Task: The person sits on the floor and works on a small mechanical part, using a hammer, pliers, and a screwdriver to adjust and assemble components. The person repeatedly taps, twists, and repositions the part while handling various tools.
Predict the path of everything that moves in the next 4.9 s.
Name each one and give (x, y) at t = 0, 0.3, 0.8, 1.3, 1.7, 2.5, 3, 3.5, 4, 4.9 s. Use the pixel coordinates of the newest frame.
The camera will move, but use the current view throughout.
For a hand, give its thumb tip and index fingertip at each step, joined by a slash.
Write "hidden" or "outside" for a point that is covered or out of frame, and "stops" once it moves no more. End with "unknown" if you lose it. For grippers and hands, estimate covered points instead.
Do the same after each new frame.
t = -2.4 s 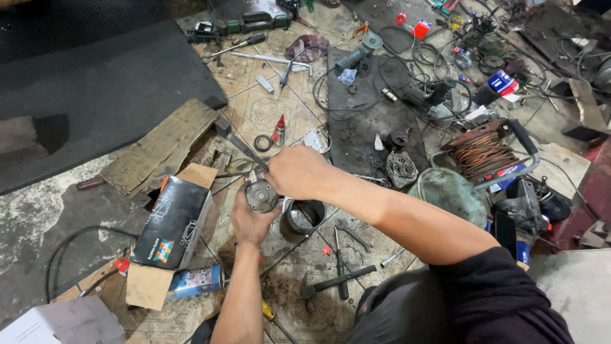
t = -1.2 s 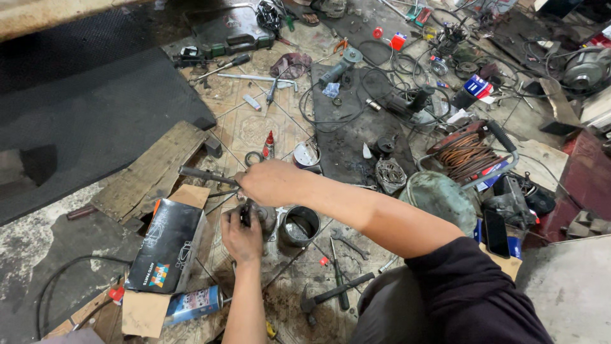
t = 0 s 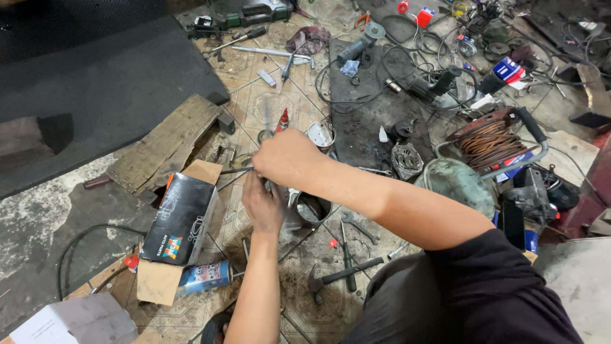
Y-shaped socket wrench: (263, 168) (255, 180) (267, 154) (243, 179) (243, 164) (266, 158) (247, 163) (236, 158) (261, 163) (298, 166)
left hand: (273, 179)/(267, 175) (280, 173)/(269, 167) (279, 172)/(264, 166) (280, 172)/(268, 163) (276, 173)/(266, 159) (268, 177)/(257, 173) (265, 184)/(256, 183) (272, 189)/(257, 183) (290, 203)/(258, 184) (293, 199)/(283, 189)
right hand: (266, 166)/(270, 160) (256, 190)/(270, 180) (257, 168)/(265, 156) (242, 186)/(244, 176) (242, 174)/(250, 162) (267, 194)/(264, 168) (233, 173)/(260, 162) (259, 181)/(236, 173) (245, 182)/(259, 169) (301, 181)/(298, 170)

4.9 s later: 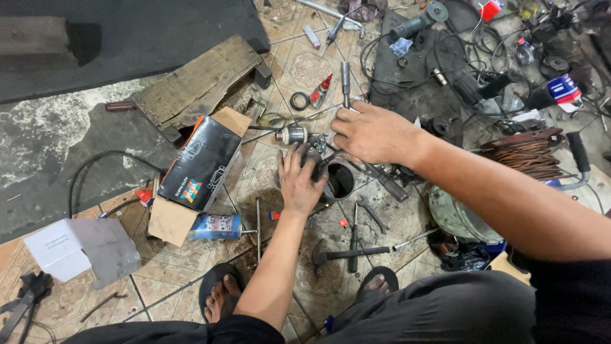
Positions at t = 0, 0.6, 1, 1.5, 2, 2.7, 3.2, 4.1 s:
Y-shaped socket wrench: (347, 139) (335, 137) (346, 149) (326, 128) (314, 124) (315, 136) (357, 141) (345, 144)
left hand: (324, 171)/(317, 158) (324, 174)/(288, 141) (321, 170)/(293, 146) (324, 176)/(287, 148) (323, 174)/(288, 149) (317, 170)/(291, 147) (326, 169)/(319, 158) (326, 164)/(301, 141)
right hand: (348, 155)/(346, 142) (343, 161)/(339, 147) (326, 143)/(350, 150) (313, 148)/(320, 132) (314, 143)/(313, 131) (286, 136)/(308, 136) (339, 157)/(349, 142) (328, 146)/(343, 145)

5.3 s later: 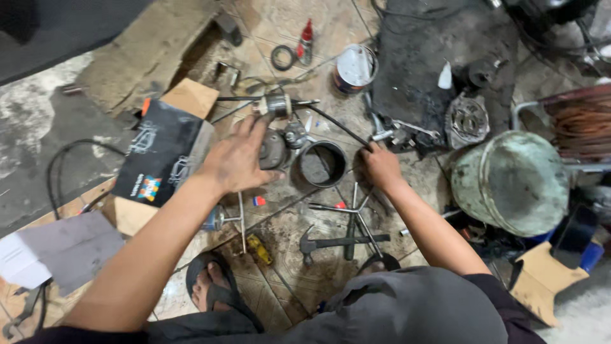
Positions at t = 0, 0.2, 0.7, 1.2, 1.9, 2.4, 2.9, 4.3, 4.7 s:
left hand: (278, 178)/(265, 113) (250, 181)/(248, 114) (221, 173)/(220, 125) (230, 157)/(226, 113) (278, 163)/(285, 127) (250, 127)/(243, 102) (247, 134)/(242, 108) (253, 133)/(246, 109) (254, 135)/(245, 109)
right hand: (357, 161)/(357, 148) (355, 151)/(358, 143) (356, 155)/(353, 146) (341, 128)/(352, 118) (280, 150)/(282, 129) (282, 151)/(278, 129) (287, 153)/(274, 136) (288, 146)/(276, 135) (286, 144)/(285, 132)

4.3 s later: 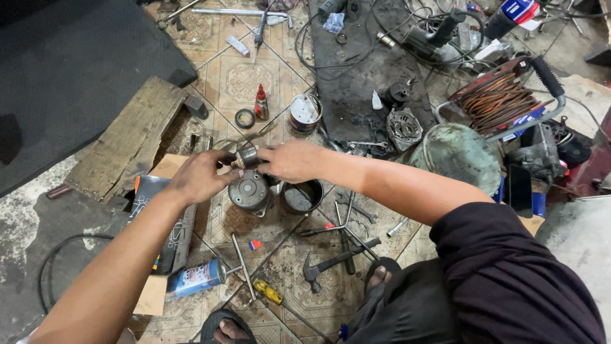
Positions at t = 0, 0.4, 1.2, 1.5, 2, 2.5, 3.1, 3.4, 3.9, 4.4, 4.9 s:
Y-shaped socket wrench: (343, 226) (343, 226) (343, 226) (337, 228) (335, 228) (315, 155) (271, 143) (264, 140) (268, 143) (265, 147) (262, 159)
grey metal starter motor: (248, 189) (248, 189) (257, 190) (262, 184) (260, 180) (264, 185) (252, 195) (253, 194) (260, 196) (260, 199) (264, 203)
left hand: (240, 175)/(229, 159) (241, 175)/(228, 159) (265, 184)/(255, 159) (273, 183)/(263, 165) (272, 180)/(269, 168) (275, 184)/(269, 160) (271, 165)/(268, 155) (269, 162)/(263, 159) (273, 159)/(267, 155) (270, 163)/(265, 160) (280, 179)/(280, 167)
right hand: (272, 176)/(260, 171) (270, 175)/(266, 166) (285, 176)/(294, 165) (338, 238)/(329, 230) (337, 234)/(335, 229) (305, 167)/(305, 154) (269, 159)/(263, 147) (269, 151)/(254, 146) (277, 145)/(274, 136) (282, 147)/(269, 139) (248, 176)/(248, 144)

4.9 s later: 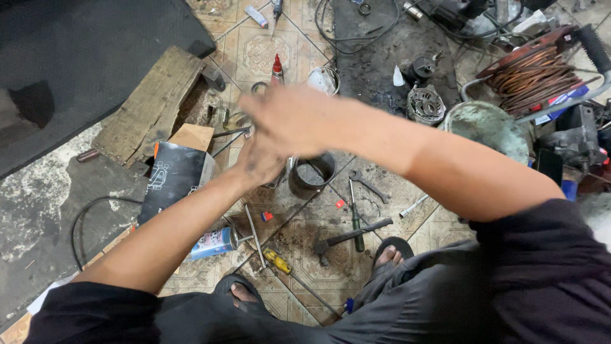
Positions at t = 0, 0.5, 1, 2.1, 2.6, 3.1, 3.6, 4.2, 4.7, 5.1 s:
Y-shaped socket wrench: (272, 124) (277, 131) (286, 104) (279, 125) (267, 116) (275, 113) (283, 122) (296, 126) (361, 163) (334, 213)
grey metal starter motor: (275, 172) (270, 174) (272, 169) (268, 173) (274, 155) (272, 151) (270, 158) (268, 158) (262, 159) (262, 159)
left hand: (291, 149)/(292, 138) (279, 136)/(275, 134) (280, 137)/(277, 136) (280, 142)/(274, 137) (285, 153)/(271, 131) (291, 151)/(271, 138) (291, 158)/(275, 142) (285, 158)/(278, 146) (270, 165)/(245, 126) (182, 172)/(160, 149)
right hand: (257, 139)/(258, 108) (274, 151)/(277, 148) (274, 114)/(286, 102) (267, 146)/(287, 125) (260, 125)/(283, 121) (282, 116)/(267, 107) (288, 149)/(279, 127) (267, 143)/(274, 125) (346, 181)/(358, 171) (344, 177)/(341, 168)

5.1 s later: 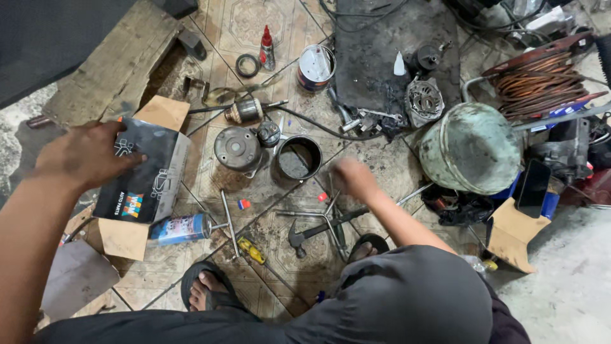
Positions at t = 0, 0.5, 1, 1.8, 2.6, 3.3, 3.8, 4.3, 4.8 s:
left hand: (144, 158)/(120, 128) (152, 168)/(134, 141) (134, 175)/(113, 157) (226, 127)/(230, 123) (217, 156)/(213, 146) (222, 159)/(217, 143) (221, 158)/(220, 145) (226, 160)/(226, 152) (222, 160)/(222, 149)
right hand: (329, 174)/(326, 164) (334, 143)/(328, 135) (334, 145)/(338, 136) (230, 139)/(232, 117) (245, 140)/(249, 128) (252, 143)/(250, 132) (251, 139)/(249, 127) (256, 142)/(247, 128) (260, 201)/(254, 192)

